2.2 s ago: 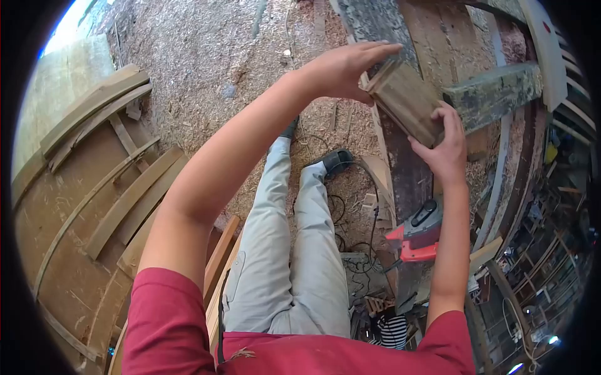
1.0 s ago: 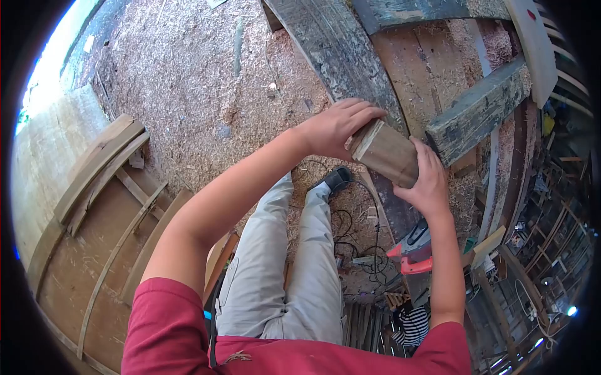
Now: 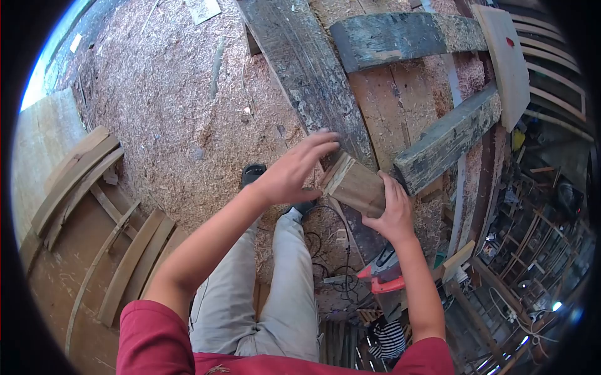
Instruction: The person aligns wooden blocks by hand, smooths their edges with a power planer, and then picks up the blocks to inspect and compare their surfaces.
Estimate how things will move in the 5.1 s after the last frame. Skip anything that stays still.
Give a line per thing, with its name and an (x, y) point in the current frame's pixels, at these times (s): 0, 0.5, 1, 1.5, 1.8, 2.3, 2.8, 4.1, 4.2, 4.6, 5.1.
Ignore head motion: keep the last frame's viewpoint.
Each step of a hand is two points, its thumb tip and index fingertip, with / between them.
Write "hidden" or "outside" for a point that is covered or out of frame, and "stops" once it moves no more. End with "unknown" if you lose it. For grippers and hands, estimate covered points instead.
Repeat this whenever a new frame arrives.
stack of wooden blocks: (357, 186) (354, 185) (361, 187) (376, 172) (376, 176) (365, 212) (348, 243) (327, 128) (306, 98) (268, 7) (274, 6)
left hand: (321, 191)/(335, 141) (348, 197)/(326, 179) (351, 189)/(329, 183) (376, 166)/(326, 171) (382, 155)/(340, 163) (347, 195)/(337, 178) (337, 224)/(339, 211) (318, 117)/(283, 96) (298, 85)/(264, 67) (223, 32)/(222, 25) (273, 76)/(242, 33)
right hand: (366, 215)/(382, 172) (365, 214)/(385, 168) (364, 214)/(377, 197) (370, 202)/(395, 179) (371, 197)/(396, 174) (376, 235)/(386, 202) (367, 262)/(356, 226) (333, 169)/(360, 130) (313, 138)/(341, 96) (265, 31)/outside (268, 31)/outside

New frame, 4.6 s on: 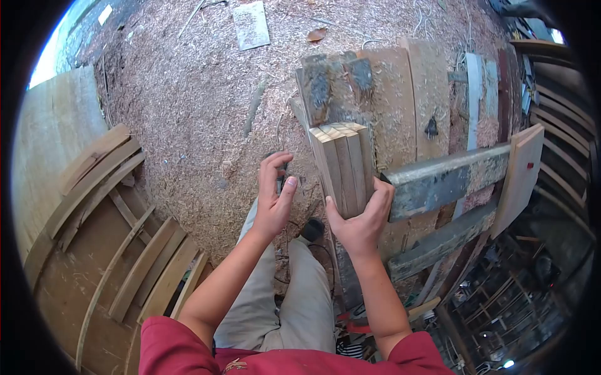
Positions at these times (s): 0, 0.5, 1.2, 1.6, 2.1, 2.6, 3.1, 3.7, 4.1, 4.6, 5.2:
stack of wooden blocks: (342, 169) (346, 162) (359, 168) (359, 179) (356, 178) (357, 179) (356, 179) (354, 175) (350, 159) (360, 231) (390, 307)
left hand: (294, 178)/(291, 157) (324, 212)/(308, 170) (378, 117)/(374, 101) (384, 114)/(373, 109) (383, 116)/(372, 116) (383, 118)/(373, 118) (380, 117)/(370, 116) (384, 111)/(370, 110) (287, 126)/(298, 118) (322, 211)/(360, 202) (373, 292)/(388, 282)
right hand: (333, 198)/(370, 177) (335, 195)/(372, 174) (336, 195)/(371, 176) (337, 191)/(375, 178) (337, 191)/(379, 176) (335, 192)/(378, 176) (335, 191)/(379, 176) (336, 190)/(377, 178) (335, 189)/(376, 178) (349, 264)/(391, 252) (383, 332)/(406, 321)

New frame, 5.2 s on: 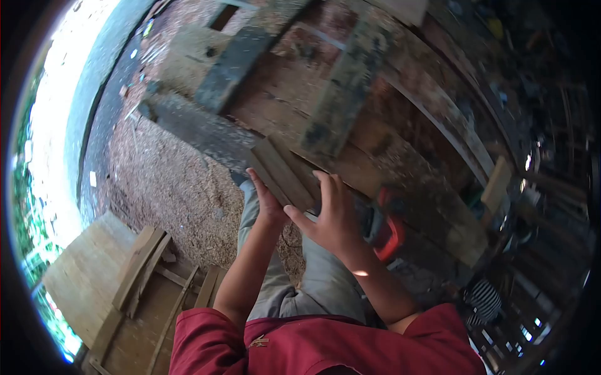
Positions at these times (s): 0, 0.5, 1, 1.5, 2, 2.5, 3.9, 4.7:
stack of wooden blocks: (285, 173) (313, 203) (236, 222) (185, 200) (164, 163) (158, 138) (159, 120) (161, 119)
red power planer: (385, 228) (388, 222) (357, 217) (197, 148) (221, 142) hidden (220, 146) (220, 146)
left hand: (245, 170)/(286, 157) (292, 198)/(319, 192) (209, 229)/(236, 209) (161, 210)/(180, 186) (143, 171)/(167, 150) (145, 150)/(174, 127) (156, 128)/(151, 125) (151, 126)/(151, 126)
right hand: (295, 208)/(320, 173) (384, 235)/(397, 229) (365, 240)/(367, 235) (209, 161)/(215, 153) (231, 156)/(238, 149) (155, 157)/(159, 122) (166, 137)/(165, 109) (172, 113)/(172, 107)

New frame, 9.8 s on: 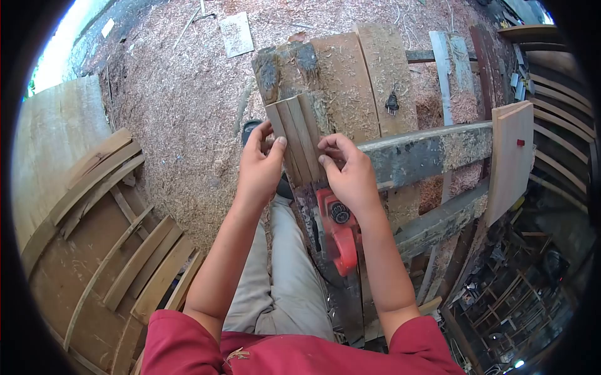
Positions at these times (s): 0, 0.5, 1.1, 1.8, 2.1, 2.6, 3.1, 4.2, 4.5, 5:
stack of wooden blocks: (298, 140) (298, 136) (299, 135) (299, 135) (299, 135) (312, 136) (315, 136) (365, 103) (355, 98) (355, 98)
red power planer: (338, 228) (338, 228) (338, 224) (340, 235) (341, 235) (341, 236) (345, 237) (346, 252) (344, 252) (344, 246)
single flat wooden block: hidden hidden hidden hidden hidden hidden hidden (300, 169) (300, 169) (277, 146)
left hand: (283, 138)/(274, 121) (273, 148)/(259, 130) (301, 193)/(270, 140) (295, 192)/(258, 140) (315, 202)/(278, 125) (312, 179)/(327, 125) (313, 173)/(330, 127) (375, 135)/(398, 86) (253, 158)/(222, 118) (292, 159)/(266, 129)
right hand: (323, 157)/(324, 146) (343, 202)/(348, 187) (334, 251)/(343, 243) (337, 264)/(340, 261) (338, 264)/(341, 256) (338, 265)/(341, 261) (340, 264)/(344, 261) (343, 279)/(347, 275) stops

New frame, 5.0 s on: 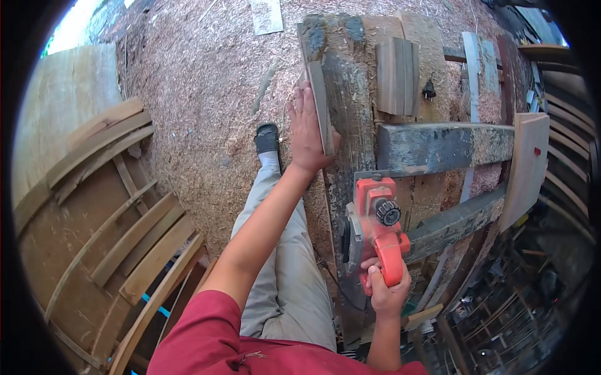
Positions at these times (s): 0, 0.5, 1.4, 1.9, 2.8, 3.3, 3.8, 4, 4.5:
red power planer: (378, 228) (360, 214) (353, 190) (352, 172) (333, 84) (337, 34) (387, 155) (390, 194) (385, 209)
single flat wooden block: (320, 108) (324, 106) (323, 98) (324, 94) (322, 101) (320, 105) (324, 105) (315, 99) (292, 63)
left hand: (328, 129)/(307, 90) (331, 129)/(308, 88) (344, 128)/(307, 88) (340, 124)/(309, 88) (334, 129)/(319, 95) (334, 124)/(311, 90) (337, 127)/(308, 87) (328, 128)/(299, 84) (273, 81)/(271, 79)
right hand: (372, 268)/(377, 263) (373, 261)/(364, 263) (363, 235)/(355, 242) (360, 217)/(354, 225) (342, 115)/(340, 141) (385, 29)/(362, 56) (429, 186)/(402, 189) (416, 224)/(396, 225) (395, 249)/(381, 245)

